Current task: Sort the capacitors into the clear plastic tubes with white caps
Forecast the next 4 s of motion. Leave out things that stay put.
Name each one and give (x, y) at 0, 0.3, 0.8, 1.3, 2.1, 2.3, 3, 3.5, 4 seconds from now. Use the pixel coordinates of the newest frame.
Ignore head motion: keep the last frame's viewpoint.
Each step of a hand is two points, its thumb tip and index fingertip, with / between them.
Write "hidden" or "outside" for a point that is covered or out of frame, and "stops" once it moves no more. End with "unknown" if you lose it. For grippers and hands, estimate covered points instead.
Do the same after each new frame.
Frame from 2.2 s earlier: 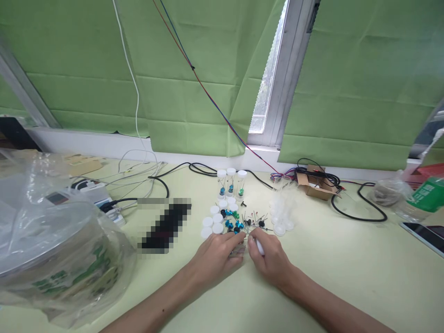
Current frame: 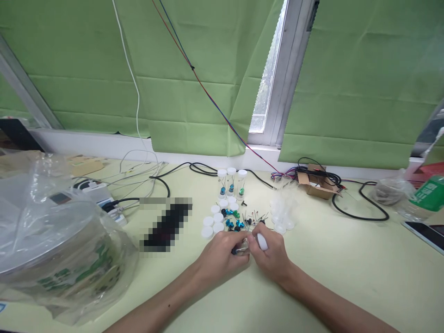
clear plastic tube: (241, 248) (240, 249) (241, 249) (242, 250) (233, 230) (229, 220) (209, 187) (211, 186) (213, 186)
white tube cap: (262, 241) (261, 241) (261, 241) (262, 240) (238, 204) (235, 196) (209, 176) (211, 175) (212, 175)
left hand: (240, 252)/(244, 255) (240, 254)/(242, 256) (239, 253)/(243, 255) (244, 252)/(245, 256) (243, 224)/(243, 219) (240, 217)/(237, 211) (216, 187)/(213, 184) (217, 188)/(212, 182) (218, 189)/(216, 179)
right hand: (251, 236)/(254, 244) (251, 235)/(255, 244) (252, 234)/(254, 243) (251, 235)/(254, 240) (248, 231)/(248, 224) (246, 236)/(247, 245) (242, 240)/(254, 255) (241, 240)/(253, 255) (240, 243)/(249, 259)

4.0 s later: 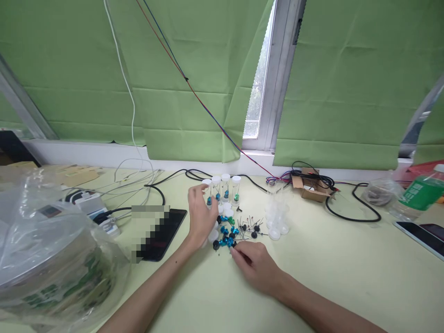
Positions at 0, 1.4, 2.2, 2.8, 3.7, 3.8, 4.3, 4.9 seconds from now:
clear plastic tube: hidden (273, 215) (240, 232) (247, 235) (247, 231) stops
left hand: (212, 196)/(210, 186) (277, 232)/(267, 237) (238, 245)/(231, 246) (232, 242)/(228, 242) (207, 226)/(203, 235) (208, 225)/(204, 235) (218, 228)/(212, 237) (221, 246)/(221, 245)
right hand: (234, 251)/(244, 267) (235, 277)/(243, 294) (249, 239)/(249, 226) (244, 238)/(246, 228) (243, 236)/(247, 224) stops

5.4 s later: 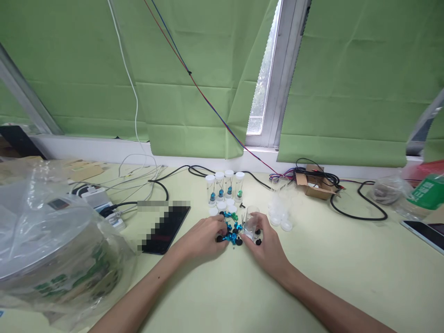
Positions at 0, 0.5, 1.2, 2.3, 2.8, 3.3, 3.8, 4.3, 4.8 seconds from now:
clear plastic tube: (251, 225) (251, 224) (254, 220) (256, 212) stops
bunch of blue capacitors: (229, 227) (229, 227) (229, 222) (231, 223) (238, 228) (232, 223) (231, 224) (229, 224) (232, 228)
left hand: (225, 239)/(220, 243) (227, 236)/(224, 240) (231, 225)/(229, 226) (235, 225)/(233, 220) (238, 225)/(240, 226) (233, 216)/(235, 215) (233, 217)/(234, 218) (233, 216)/(234, 215) (236, 218)/(235, 218)
right hand: (246, 233)/(250, 218) (246, 232)/(251, 219) (249, 229)/(253, 215) (250, 238)/(244, 238) (245, 238)/(242, 229) (248, 237)/(242, 232) (248, 237)/(241, 235) (250, 234)/(242, 228) (246, 239)/(238, 224)

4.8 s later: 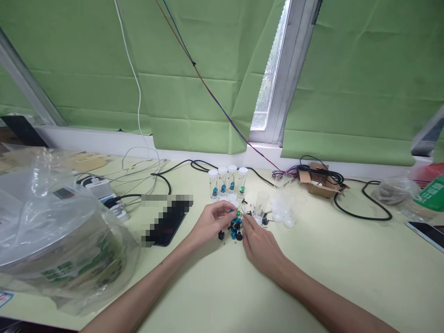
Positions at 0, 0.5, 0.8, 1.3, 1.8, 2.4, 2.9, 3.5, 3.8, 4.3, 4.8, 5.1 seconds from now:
left hand: (239, 213)/(238, 213) (239, 213)/(238, 214) (239, 214)/(238, 215) (240, 215)/(238, 216) (239, 218)/(241, 217) (240, 216)/(243, 211) (242, 217)/(243, 218) (241, 219)/(245, 217) (241, 220)/(244, 213) (244, 227)/(246, 226) (245, 228)/(246, 228) (245, 226)/(246, 224)
right hand: (248, 234)/(240, 219) (247, 233)/(238, 221) (248, 234)/(238, 224) (251, 233)/(237, 222) (253, 228)/(240, 217) (252, 229)/(241, 218) (253, 226)/(251, 219) (248, 228)/(245, 231) (255, 226)/(251, 229) (260, 226)/(256, 226) (257, 226)/(253, 227) (256, 226)/(251, 228)

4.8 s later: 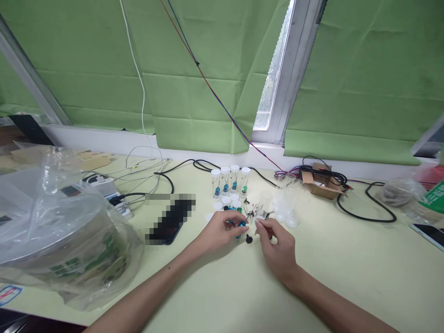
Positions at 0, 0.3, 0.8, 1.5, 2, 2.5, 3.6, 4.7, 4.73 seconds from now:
bunch of blue capacitors: (241, 224) (240, 223) (240, 223) (236, 222) (236, 220) (236, 217) (236, 219) (245, 236) (245, 236)
black disc capacitor: (249, 240) (249, 240) (249, 240) (248, 239) (254, 238) (269, 235) (269, 235) hidden hidden
left hand: (248, 228)/(249, 227) (248, 226)/(249, 223) (247, 226)/(249, 226) (242, 212)/(242, 213) (240, 209)/(242, 213) (238, 206)/(241, 215) (239, 207)/(242, 217) (252, 220)/(254, 232) (252, 220)/(254, 232)
right hand: (260, 225)/(256, 227) (258, 226)/(253, 228) (258, 224)/(253, 225) (250, 233)/(244, 233) (248, 234)/(242, 233) (242, 243)/(235, 248) (241, 240)/(238, 246) (255, 228)/(247, 229) (255, 228)/(247, 229)

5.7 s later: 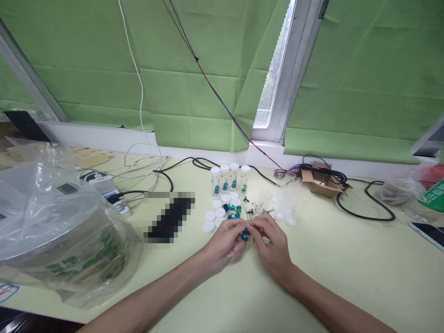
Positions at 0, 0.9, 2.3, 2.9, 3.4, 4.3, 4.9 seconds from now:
bunch of blue capacitors: (245, 235) (236, 220) (236, 222) (237, 221) (237, 222) (236, 222) (233, 216)
left hand: (251, 221)/(249, 231) (241, 207)/(238, 219) (241, 207)/(240, 221) (242, 208)/(240, 221) (241, 208)/(240, 222) (241, 208)/(240, 222) (237, 203)/(237, 215)
right hand: (254, 226)/(246, 228) (247, 230)/(239, 233) (257, 230)/(251, 233) (263, 233)/(254, 237) (263, 236)/(254, 236) (265, 239)/(250, 236) (249, 227)/(247, 235)

